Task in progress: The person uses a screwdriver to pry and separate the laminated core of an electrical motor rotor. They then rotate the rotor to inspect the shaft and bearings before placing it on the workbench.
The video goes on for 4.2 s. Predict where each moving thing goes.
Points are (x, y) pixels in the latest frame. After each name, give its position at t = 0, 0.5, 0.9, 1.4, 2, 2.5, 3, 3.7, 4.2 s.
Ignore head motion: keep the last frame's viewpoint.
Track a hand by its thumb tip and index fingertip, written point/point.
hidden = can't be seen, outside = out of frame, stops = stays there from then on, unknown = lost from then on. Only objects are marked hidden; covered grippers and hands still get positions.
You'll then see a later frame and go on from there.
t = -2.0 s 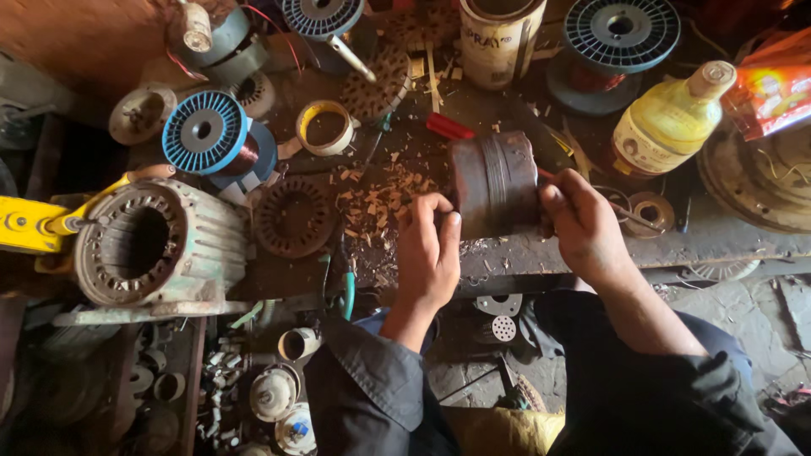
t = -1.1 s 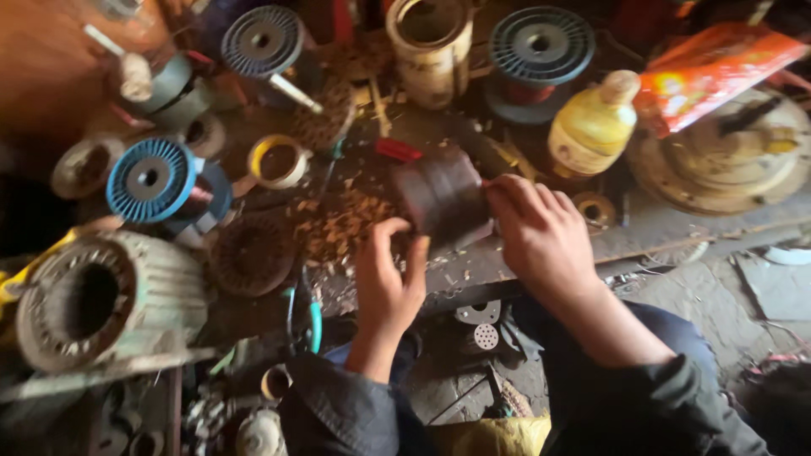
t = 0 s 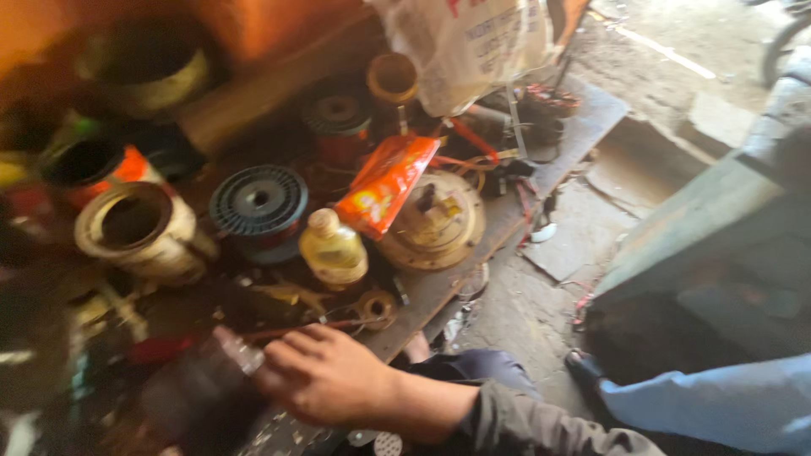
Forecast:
dark cylindrical motor rotor with shaft: (203, 390) (240, 374) (244, 376) (242, 375) (236, 376) (247, 372) (239, 378) (240, 376) (244, 372)
left hand: (213, 398)/(185, 405) (222, 432)/(228, 446) (221, 429)/(224, 429) (223, 426)/(214, 431) (220, 438)/(192, 430) (223, 422)/(239, 438) (230, 439)/(213, 439) (234, 439)/(209, 435) (233, 426)/(225, 439)
right hand: (278, 389)/(270, 369) (305, 374)/(294, 359) (305, 377)/(283, 352) (307, 372)/(286, 341) (308, 361)/(300, 360) (315, 355)/(313, 353) (310, 371)/(290, 358) (307, 370)/(288, 351) (312, 354)/(312, 352)

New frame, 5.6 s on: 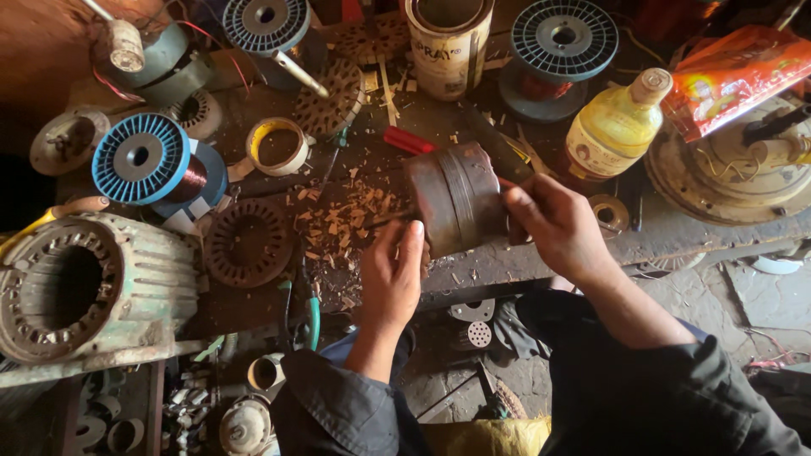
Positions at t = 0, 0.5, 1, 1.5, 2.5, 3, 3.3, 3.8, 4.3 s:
thin metal screwdriver: hidden hidden (521, 208) (522, 208) (482, 254) stops
left hand: (415, 226)/(423, 245) (417, 225)/(422, 230) (489, 209)/(481, 199) (483, 201)/(475, 193) (446, 181)/(453, 173) (424, 179)/(433, 167) (428, 180)/(434, 169) stops
right hand: (514, 196)/(511, 205) (527, 207)/(526, 191) (524, 221)/(522, 206) (531, 205)/(527, 201) (493, 269)/(501, 258) (490, 269)/(489, 274) (485, 276)/(493, 262) (495, 268)/(494, 249) (493, 262)/(505, 258)

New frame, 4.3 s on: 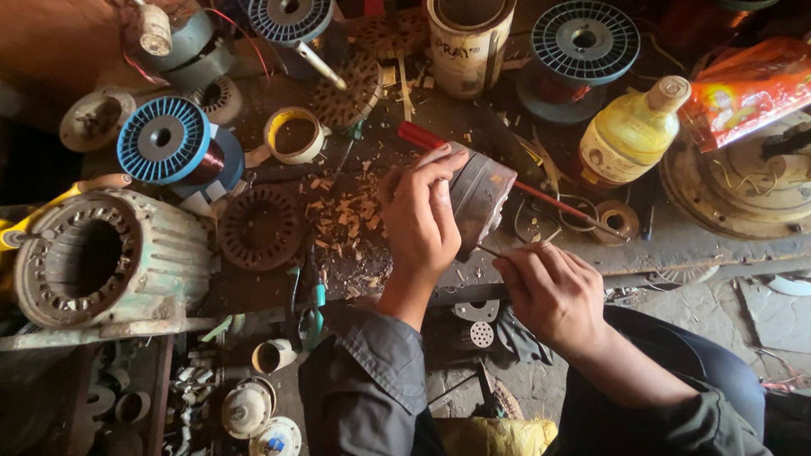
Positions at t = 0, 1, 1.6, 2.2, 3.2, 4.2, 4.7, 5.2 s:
dark cylindrical motor rotor with shaft: (471, 199) (474, 198) (466, 208) (467, 209) (476, 214) (472, 201) (472, 200) (484, 188)
thin metal screwdriver: (492, 252) (503, 249) (501, 254) (504, 255) (507, 264) (512, 267) (514, 268) (519, 256)
left hand: (442, 179)/(449, 168) (452, 171)/(460, 153) (437, 166)/(445, 166) (439, 167)/(445, 162) (442, 175)/(449, 169) (501, 200)/(507, 186) (503, 199)/(508, 187) (514, 190)/(519, 178)
right hand: (499, 262)/(511, 258) (525, 250)/(498, 285) (522, 253)/(508, 282) (529, 256)/(521, 261) (530, 268)/(528, 282) (527, 280)/(518, 270) (525, 275)/(533, 265) (534, 266)/(537, 263)

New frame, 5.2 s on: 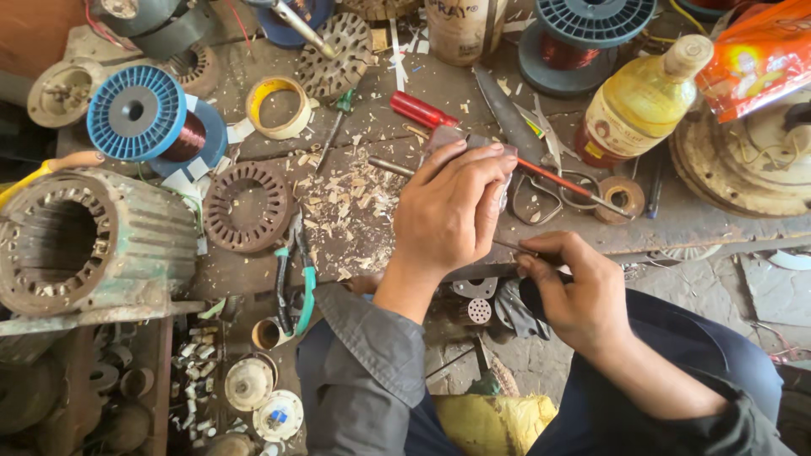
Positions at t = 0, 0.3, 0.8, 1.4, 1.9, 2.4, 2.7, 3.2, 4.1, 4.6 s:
dark cylindrical motor rotor with shaft: (466, 180) (447, 212) (445, 211) (448, 209) (444, 217) (443, 212) (443, 214) (445, 214) (476, 214) (480, 192)
thin metal screwdriver: (512, 247) (510, 262) (512, 261) (505, 261) (510, 258) (518, 258) (517, 256) (518, 257) (475, 256) (479, 249)
left hand: (501, 181)/(505, 166) (489, 199)/(491, 183) (489, 193)/(492, 175) (485, 193)/(489, 179) (489, 196)/(491, 181) (492, 193)/(494, 179) (492, 191)/(494, 176) (493, 190)/(496, 172) (464, 190)/(477, 176) (470, 143)/(467, 142)
right hand: (529, 257)/(532, 253) (535, 257)/(512, 287) (532, 262)/(518, 285) (527, 257)/(514, 282) (529, 251)/(511, 285) (543, 251)/(516, 284) (533, 270)/(527, 260) (532, 273)/(527, 256) (497, 264)/(494, 275) (506, 228)/(492, 274)

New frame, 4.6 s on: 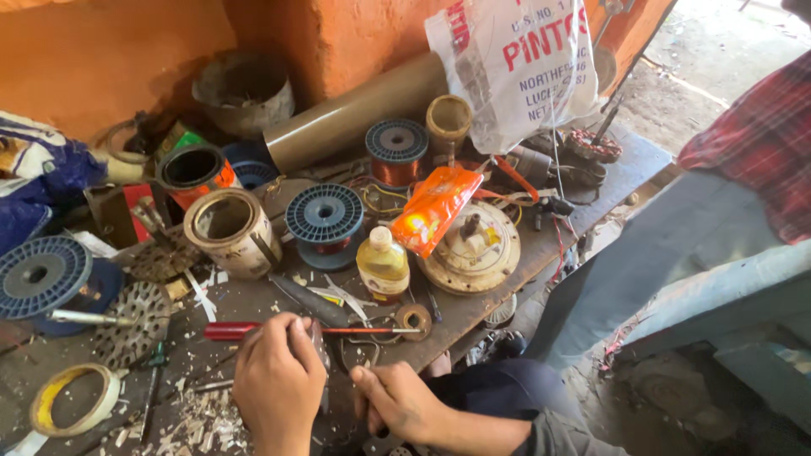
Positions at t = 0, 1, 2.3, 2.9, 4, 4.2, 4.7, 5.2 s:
dark cylindrical motor rotor with shaft: (302, 361) (291, 370) (266, 386) stops
thin metal screwdriver: (347, 398) (346, 380) (254, 336) (264, 335) (264, 344) (266, 341) (253, 370) (253, 359)
left hand: (296, 322)/(294, 322) (273, 331)/(272, 323) (199, 358)/(203, 348) (240, 352)/(235, 335) (222, 368)/(217, 323) (220, 384)/(209, 333) (216, 397)/(203, 356) (211, 388)/(209, 349)
right hand: (356, 370)/(365, 415) (364, 371)/(362, 382) (294, 334)/(270, 326) (302, 320)/(294, 313) (291, 312)/(300, 326) (289, 315)/(300, 327) (281, 338)/(296, 345) (281, 336)/(293, 343)

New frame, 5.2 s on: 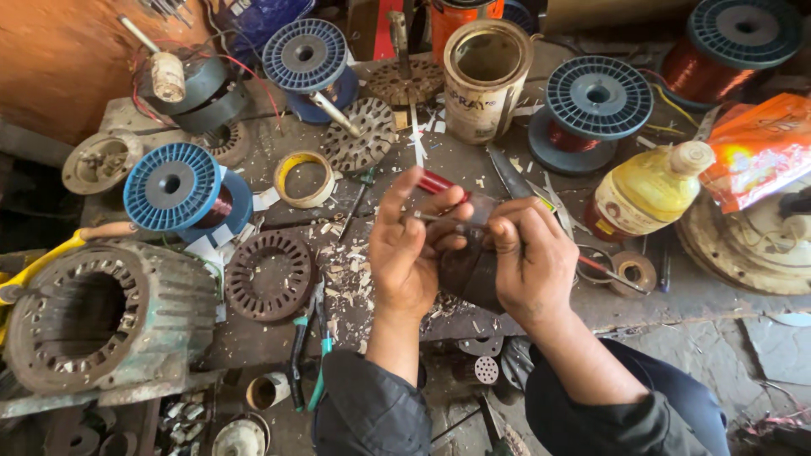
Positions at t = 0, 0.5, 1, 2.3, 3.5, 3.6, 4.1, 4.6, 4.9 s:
dark cylindrical motor rotor with shaft: (474, 256) (474, 256) (491, 261) (477, 276) (472, 250) stops
left hand: (413, 228)/(418, 191) (428, 221)/(419, 171) (467, 233)/(458, 206) (417, 211)/(415, 214) (432, 223)/(424, 242) (428, 234)/(421, 233) (432, 217)/(429, 233) (429, 226)/(423, 203) (433, 227)/(425, 210)
right hand: (494, 214)/(498, 228) (517, 207)/(517, 220) (565, 227)/(573, 228) (542, 222)/(525, 235) (509, 234)/(524, 238) (510, 232)/(524, 234) (510, 234)/(522, 238) (513, 245)/(517, 245) (514, 245)/(516, 246)

